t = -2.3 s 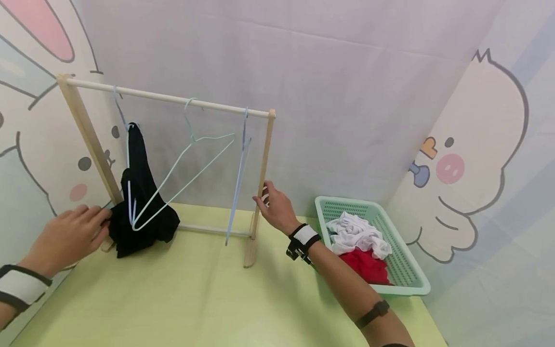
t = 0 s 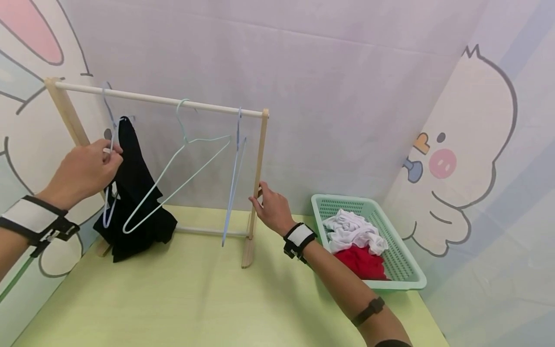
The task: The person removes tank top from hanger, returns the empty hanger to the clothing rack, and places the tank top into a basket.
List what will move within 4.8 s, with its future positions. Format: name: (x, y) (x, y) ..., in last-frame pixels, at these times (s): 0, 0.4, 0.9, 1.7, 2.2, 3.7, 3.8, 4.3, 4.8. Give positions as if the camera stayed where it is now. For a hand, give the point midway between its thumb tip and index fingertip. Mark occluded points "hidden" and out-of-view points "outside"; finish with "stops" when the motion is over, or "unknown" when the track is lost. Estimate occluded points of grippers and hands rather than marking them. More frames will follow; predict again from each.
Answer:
black tank top: (136, 202) (132, 196) (121, 194) (95, 229) (112, 251) (125, 263) (126, 264) (123, 270) (124, 271)
light blue hanger: (114, 162) (110, 152) (97, 154) (66, 199) (81, 231) (100, 254) (102, 253) (99, 256) (103, 258)
left hand: (121, 154) (115, 145) (97, 148) (63, 190) (83, 227) (113, 247) (113, 248) (110, 254) (111, 259)
right hand: (257, 194) (257, 193) (257, 193) (257, 193) (257, 193) (169, 225) (160, 220) (130, 213) (136, 220)

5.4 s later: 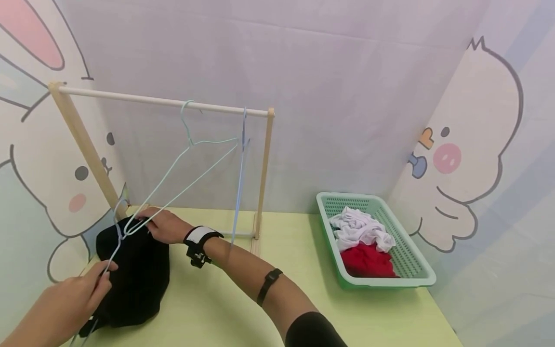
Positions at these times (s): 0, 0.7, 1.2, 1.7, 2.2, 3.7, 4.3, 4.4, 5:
light blue hanger: (113, 262) (113, 266) (118, 268) (116, 268) (114, 267) (111, 251) (113, 241) (113, 241) (106, 216)
left hand: (118, 272) (115, 282) (120, 288) (118, 288) (115, 289) (117, 256) (125, 242) (126, 241) (116, 212)
right hand: (147, 219) (151, 223) (157, 228) (160, 230) (162, 227) (158, 257) (157, 269) (157, 269) (160, 273)

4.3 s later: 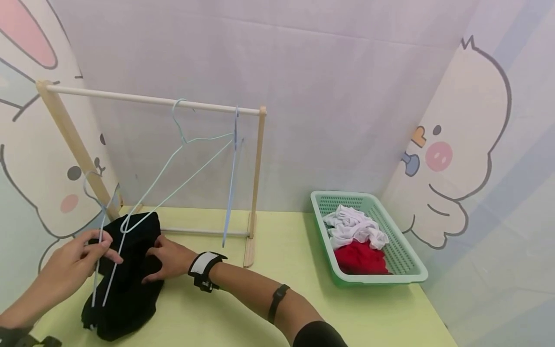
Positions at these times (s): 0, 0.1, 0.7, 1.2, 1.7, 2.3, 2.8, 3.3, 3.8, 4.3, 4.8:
light blue hanger: (106, 241) (106, 241) (98, 216) (99, 181) (113, 154) (120, 163) (123, 171) (117, 170) stops
left hand: (118, 241) (118, 240) (108, 212) (105, 173) (119, 141) (128, 149) (128, 159) (97, 184) (133, 252) (144, 264) (149, 269)
right hand: (151, 269) (151, 269) (154, 273) (154, 273) (154, 273) (154, 274) (154, 274) (153, 271) (148, 256) (151, 260) (157, 269)

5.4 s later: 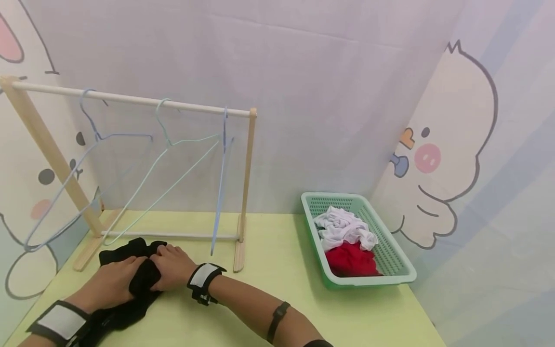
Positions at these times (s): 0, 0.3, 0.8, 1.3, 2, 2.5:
black tank top: (132, 284) (132, 284) (139, 284) (152, 286) (199, 268) (250, 246)
left hand: (149, 277) (148, 275) (154, 275) (170, 274) (213, 255) (259, 234)
right hand: (156, 275) (157, 274) (158, 273) (171, 274) (212, 258) (260, 238)

